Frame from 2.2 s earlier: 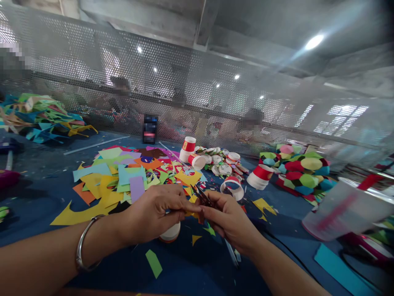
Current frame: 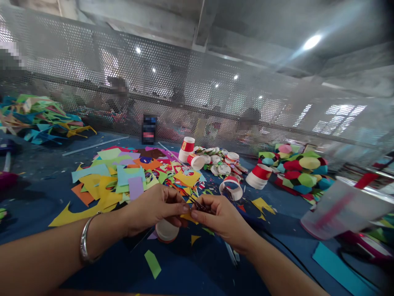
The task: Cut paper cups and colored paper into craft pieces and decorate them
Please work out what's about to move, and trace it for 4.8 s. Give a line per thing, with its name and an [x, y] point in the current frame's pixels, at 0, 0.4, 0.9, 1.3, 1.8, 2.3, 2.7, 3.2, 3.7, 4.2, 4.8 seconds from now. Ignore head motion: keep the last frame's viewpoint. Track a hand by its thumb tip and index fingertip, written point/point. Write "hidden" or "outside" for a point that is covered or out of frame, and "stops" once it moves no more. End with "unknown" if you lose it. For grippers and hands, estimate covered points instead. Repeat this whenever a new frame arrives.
small yellow paper piece: [188, 216] [188, 215] [191, 212] [190, 204] [189, 195] [184, 189] [184, 190] [185, 188] [186, 189] [187, 191] [190, 196]
small dark metal snips: [199, 205] [199, 204] [200, 202] [202, 199] [202, 196] [198, 198] [198, 200] [199, 201] [200, 203] [200, 203] [201, 207]
left hand: [194, 209]/[188, 214] [193, 212]/[190, 214] [191, 210]/[189, 215] [191, 208]/[185, 209] [189, 195]/[185, 194] [178, 185]/[176, 183] [177, 183]/[174, 180] [187, 190]/[180, 179] [190, 192]/[182, 182] [192, 194]/[181, 183] [195, 198]/[181, 189]
right hand: [189, 214]/[194, 217] [188, 212]/[194, 216] [189, 211]/[195, 214] [192, 205]/[197, 210] [194, 200]/[202, 209] [194, 199]/[194, 213] [198, 192]/[192, 211] [200, 193]/[194, 211] [201, 193]/[195, 213] [199, 193]/[198, 214] [200, 193]/[198, 215]

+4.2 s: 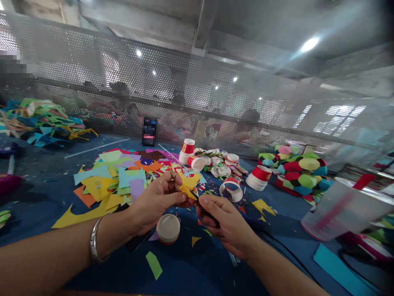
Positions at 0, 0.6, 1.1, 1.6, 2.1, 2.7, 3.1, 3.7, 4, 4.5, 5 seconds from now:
small yellow paper piece: [188, 192] [190, 197] [191, 198] [191, 197] [189, 195] [192, 201] [189, 199] [182, 190] [182, 189] [184, 189] [190, 196]
small dark metal snips: [200, 205] [202, 209] [202, 209] [201, 208] [199, 198] [208, 203] [207, 203] [197, 199] [195, 199] [198, 198] [207, 205]
left hand: [192, 196]/[182, 185] [195, 200]/[182, 191] [194, 201]/[181, 190] [192, 202]/[181, 190] [187, 198]/[179, 187] [196, 207]/[189, 198] [193, 200]/[186, 197] [186, 185]/[182, 188] [185, 185]/[181, 188] [186, 187]/[183, 185] [194, 199]/[182, 191]
right hand: [200, 195]/[199, 215] [200, 195]/[199, 216] [200, 194]/[199, 216] [199, 194]/[199, 216] [201, 192]/[203, 210] [195, 203]/[197, 206] [195, 201]/[197, 207] [200, 195]/[196, 211] [198, 196]/[195, 212] [200, 196]/[201, 211] [196, 202]/[196, 210]

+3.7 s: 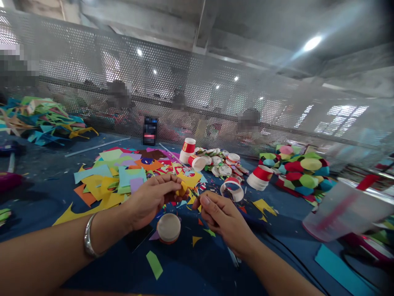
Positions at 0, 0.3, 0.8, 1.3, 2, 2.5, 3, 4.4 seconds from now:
small yellow paper piece: [183, 189] [183, 188] [185, 188] [191, 195] [191, 197] [191, 198] [192, 205] [191, 198]
small dark metal snips: [198, 199] [196, 198] [199, 198] [209, 204] [208, 205] [202, 194] [206, 203] [205, 197]
left hand: [187, 185]/[183, 187] [186, 185]/[182, 187] [187, 186]/[183, 184] [195, 198]/[183, 190] [196, 201]/[178, 191] [196, 199]/[179, 189] [197, 215]/[187, 194] [186, 196]/[187, 196]
right hand: [201, 195]/[197, 211] [200, 195]/[196, 212] [201, 195]/[201, 210] [197, 202]/[197, 210] [197, 204]/[198, 214] [202, 195]/[205, 208] [194, 204]/[196, 209] [196, 199]/[200, 208]

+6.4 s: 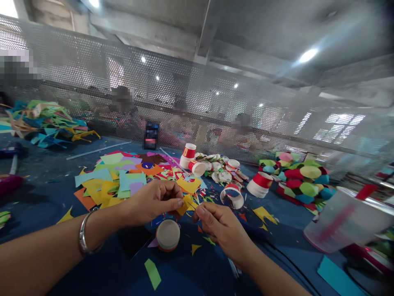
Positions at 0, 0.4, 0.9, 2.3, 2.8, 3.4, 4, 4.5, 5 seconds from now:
right hand: [198, 206]/[196, 224] [196, 207]/[197, 227] [197, 207]/[197, 228] [197, 206]/[199, 226] [196, 208]/[200, 229] [196, 209]/[201, 230] [198, 206]/[202, 228] [198, 207]/[202, 229] [197, 208]/[201, 231]

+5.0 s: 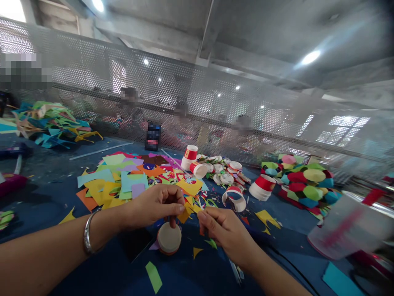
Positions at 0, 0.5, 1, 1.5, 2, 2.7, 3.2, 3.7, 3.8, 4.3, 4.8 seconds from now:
small yellow paper piece: [186, 212] [186, 209] [185, 211] [185, 212] [185, 214] [186, 206] [188, 210] [188, 212] [189, 211] [185, 204] [191, 206]
small dark metal snips: [200, 210] [200, 210] [200, 210] [200, 210] [200, 211] [200, 211] [200, 210] [200, 211] [200, 211] [200, 208] [204, 218]
right hand: [199, 211]/[203, 234] [199, 209]/[204, 232] [199, 210]/[203, 233] [199, 210]/[204, 233] [199, 211]/[205, 234] [199, 211]/[203, 233] [199, 211]/[202, 233] [198, 212]/[203, 235] [198, 212]/[203, 235] [200, 210]/[205, 228] [199, 227]/[196, 216]

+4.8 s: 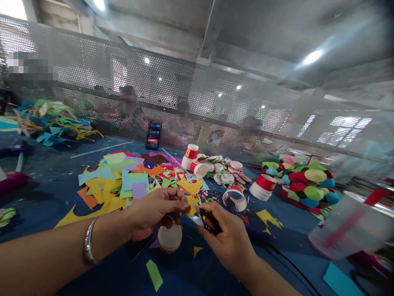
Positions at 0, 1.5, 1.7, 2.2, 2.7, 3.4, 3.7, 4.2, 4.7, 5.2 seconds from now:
small yellow paper piece: [191, 206] [191, 212] [189, 206] [184, 203] [185, 207] [185, 216] [185, 217] [184, 218] [187, 210] [192, 210]
small dark metal snips: [205, 217] [207, 220] [207, 216] [201, 209] [201, 217] [200, 220] [200, 221] [201, 221] [203, 212] [209, 211]
left hand: [193, 207]/[185, 205] [197, 211]/[188, 209] [194, 206]/[185, 204] [187, 194]/[181, 196] [190, 205]/[184, 204] [191, 210]/[186, 211] [191, 212]/[187, 213] [191, 208]/[186, 209] [191, 200]/[184, 199] [197, 210]/[189, 210]
right hand: [200, 226]/[197, 215] [197, 223]/[195, 220] [197, 217]/[197, 217] [195, 212]/[195, 215] [190, 220]/[192, 225] [189, 222]/[192, 231] [189, 223]/[194, 234] [189, 222]/[196, 233] [190, 216]/[195, 217] [195, 211]/[197, 216]

